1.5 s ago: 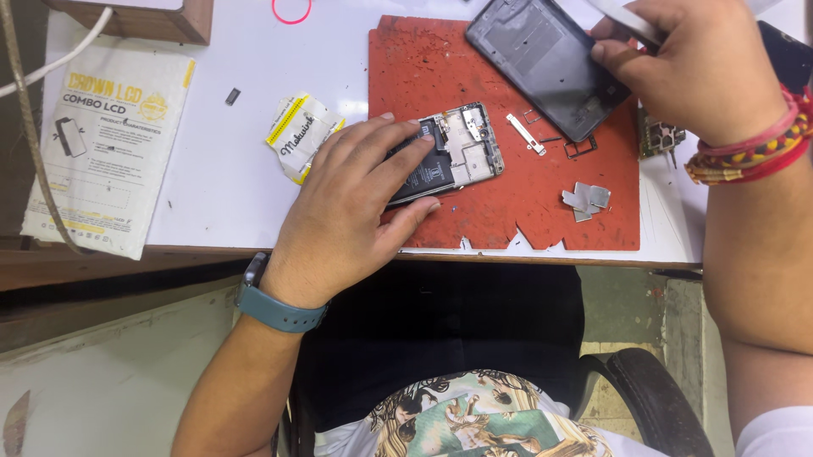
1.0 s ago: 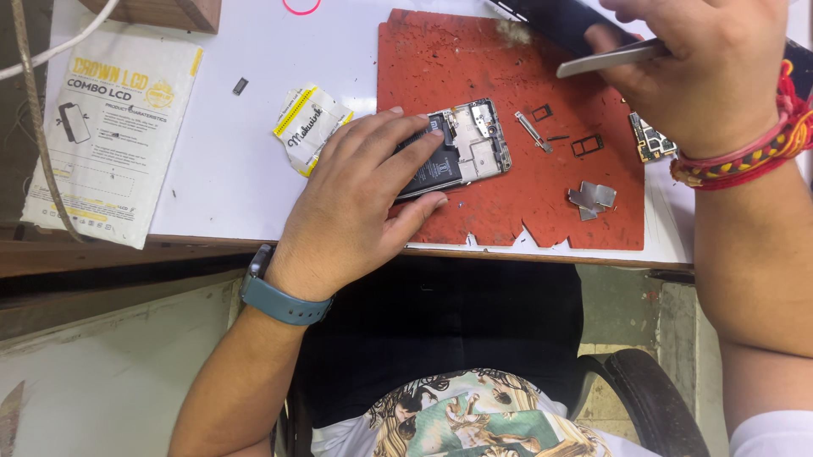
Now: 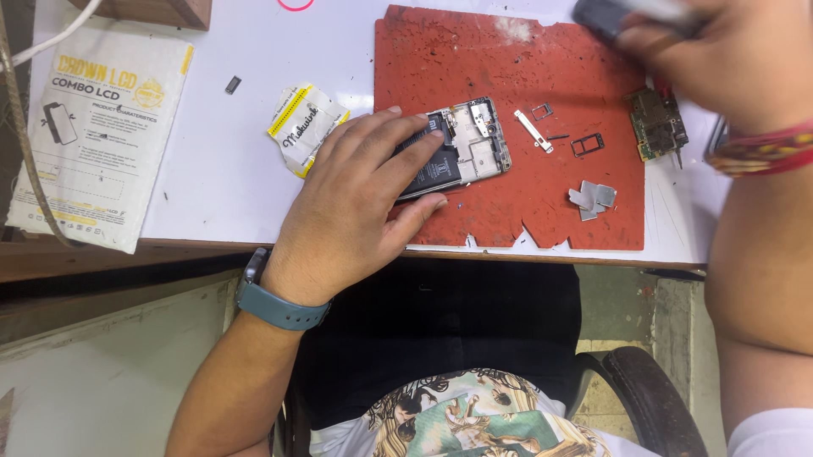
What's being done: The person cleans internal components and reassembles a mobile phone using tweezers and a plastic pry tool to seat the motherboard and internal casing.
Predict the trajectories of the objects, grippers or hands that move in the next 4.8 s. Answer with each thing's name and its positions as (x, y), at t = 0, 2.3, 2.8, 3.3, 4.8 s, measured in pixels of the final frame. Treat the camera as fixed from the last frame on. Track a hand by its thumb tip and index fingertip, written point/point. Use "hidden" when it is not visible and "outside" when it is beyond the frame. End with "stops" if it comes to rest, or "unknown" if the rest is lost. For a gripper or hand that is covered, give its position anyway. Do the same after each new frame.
opened phone body with battery: (434, 152) (441, 199) (433, 200) (432, 199) (455, 203)
black phone back cover: (616, 22) hidden (621, 32) (621, 32) (716, 56)
left hand: (438, 206)/(434, 137) (454, 214)/(447, 156) (450, 216)/(443, 158) (449, 216)/(443, 157) (444, 207)/(440, 148)

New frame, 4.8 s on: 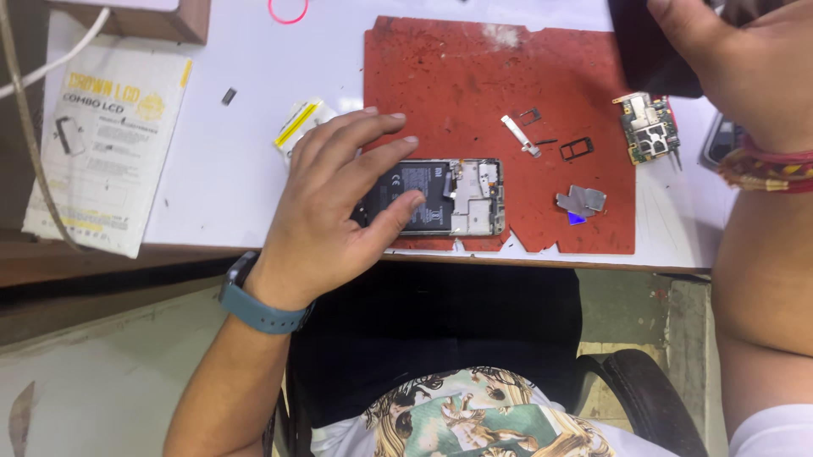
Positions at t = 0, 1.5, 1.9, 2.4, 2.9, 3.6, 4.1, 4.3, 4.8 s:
opened phone body with battery: (422, 196) (402, 213) stops
black phone back cover: (654, 44) (357, 154) (351, 156) (353, 164) (352, 159) (347, 142) (353, 172) (371, 166) (404, 189)
metal tweezers: hidden (589, 67) (506, 153) (586, 113) (575, 139) (563, 103) (530, 143) (539, 143) (540, 227)
silver metal bracket strip: (520, 135) (533, 96) (457, 208) (438, 204) stops
black SIM tray: (575, 149) (575, 149) (568, 150) (560, 152) (522, 176) (444, 226) stops
left hand: (417, 202)/(409, 143) (333, 248)/(319, 136) (325, 248)/(315, 136) (325, 253)/(318, 144) (322, 252)/(316, 142) (320, 245)/(298, 133) (278, 189)/(367, 168) (322, 208)/(379, 177) (365, 236)/(407, 190)
right hand: (677, 13)/(680, 37) (542, 111)/(530, 97) (478, 195)/(477, 175) (591, 149)/(586, 124) (558, 185)/(545, 161) (555, 135)/(562, 112) (553, 155)/(551, 135) (553, 155)/(549, 126) (510, 181)/(501, 164)

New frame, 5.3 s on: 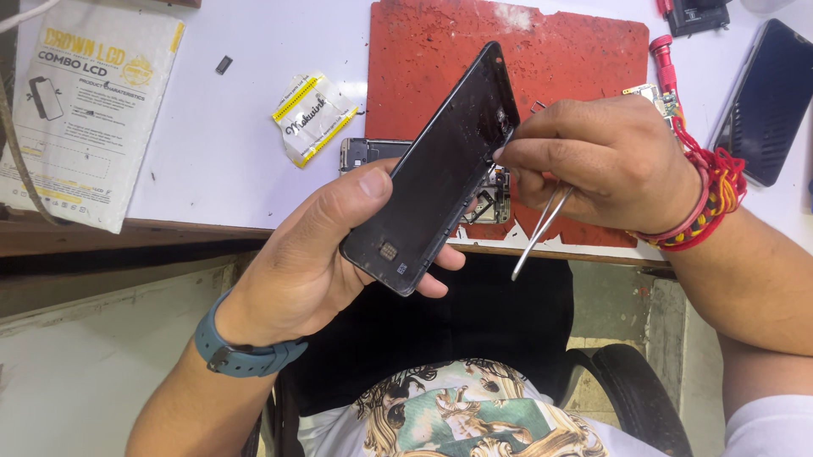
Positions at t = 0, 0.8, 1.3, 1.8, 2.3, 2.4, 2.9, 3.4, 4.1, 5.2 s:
opened phone body with battery: (489, 197) (489, 197) (489, 197) (489, 197) (489, 197) (489, 197) (489, 197) (489, 197) (489, 197) (432, 214)
black phone back cover: (434, 171) (435, 167) (437, 173) (434, 171) (469, 185) (473, 183) (463, 178) (464, 182) (401, 135) (429, 174)
metal tweezers: (542, 228) (540, 210) (543, 218) (522, 239) (509, 239) (505, 237) (515, 243) (515, 247) (612, 119) (535, 228)
left hand: (366, 172)/(450, 176) (373, 176)/(450, 175) (375, 180)/(455, 176) (370, 179)/(450, 171) (428, 231)/(464, 188) (431, 238)/(464, 185) (421, 227)/(458, 178) (413, 226)/(451, 185) (333, 169)/(372, 141) (389, 225)/(428, 163)
right hand: (517, 167)/(510, 151) (519, 158)/(512, 145) (536, 154)/(501, 155) (517, 181)/(493, 162) (498, 179)/(503, 161) (500, 179)/(505, 159) (502, 174)/(495, 161) (505, 186)/(499, 168) (542, 100)/(557, 64) (521, 234)/(514, 184)

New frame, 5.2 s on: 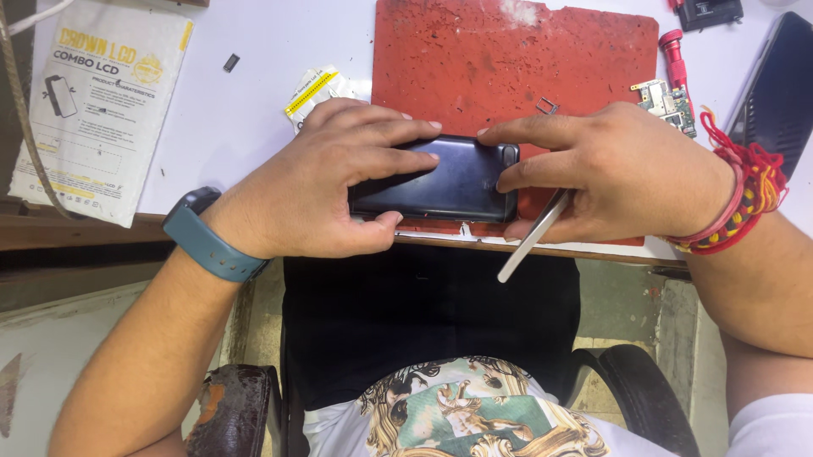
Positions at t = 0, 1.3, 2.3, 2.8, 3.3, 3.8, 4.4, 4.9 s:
opened phone body with battery: (434, 216) (433, 214) (430, 189) (442, 189) (437, 191) (438, 185) (436, 205) (437, 200)
black phone back cover: (432, 175) (435, 174) (433, 177) (445, 180) (439, 185) (441, 182) (439, 214) (440, 210)
metal tweezers: (539, 231) (596, 259) (665, 192) (567, 217) (541, 222) (540, 196) (598, 219) (602, 207)
left hand: (391, 226)/(431, 164) (399, 222)/(429, 158) (399, 225)/(431, 167) (407, 228)/(438, 170) (434, 268)/(449, 177) (427, 216)/(414, 133) (414, 232)/(410, 210) (395, 243)/(401, 203)
right hand: (524, 237)/(518, 186) (571, 273)/(561, 263) (611, 208)/(589, 203) (552, 235)/(523, 202) (542, 238)/(516, 215) (514, 231)/(499, 137) (520, 214)/(517, 185) (526, 210)/(523, 183)

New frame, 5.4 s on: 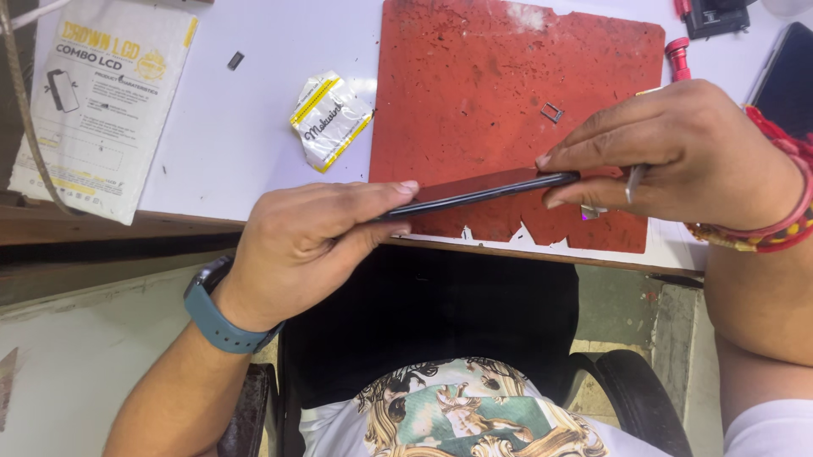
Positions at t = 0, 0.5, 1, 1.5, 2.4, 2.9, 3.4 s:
opened phone body with battery: (460, 192) (455, 177) (449, 185) (467, 179) (465, 179) (470, 176) (494, 174)
black phone back cover: (460, 201) (455, 198) (449, 195) (469, 186) (465, 183) (472, 180) (494, 178)
metal tweezers: (634, 182) (623, 279) (592, 225) (560, 249) (531, 256) (646, 177) (604, 209)
left hand: (392, 230)/(405, 190) (342, 229)/(358, 109) (403, 221)/(427, 178) (443, 202)/(445, 177) (455, 188)/(457, 168) (453, 195)/(451, 170) (480, 193)/(484, 161)
right hand: (563, 210)/(552, 162) (610, 188)/(574, 178) (510, 194)/(509, 161) (511, 183)/(506, 158) (492, 198)/(483, 164) (545, 170)/(545, 140) (512, 182)/(514, 161)

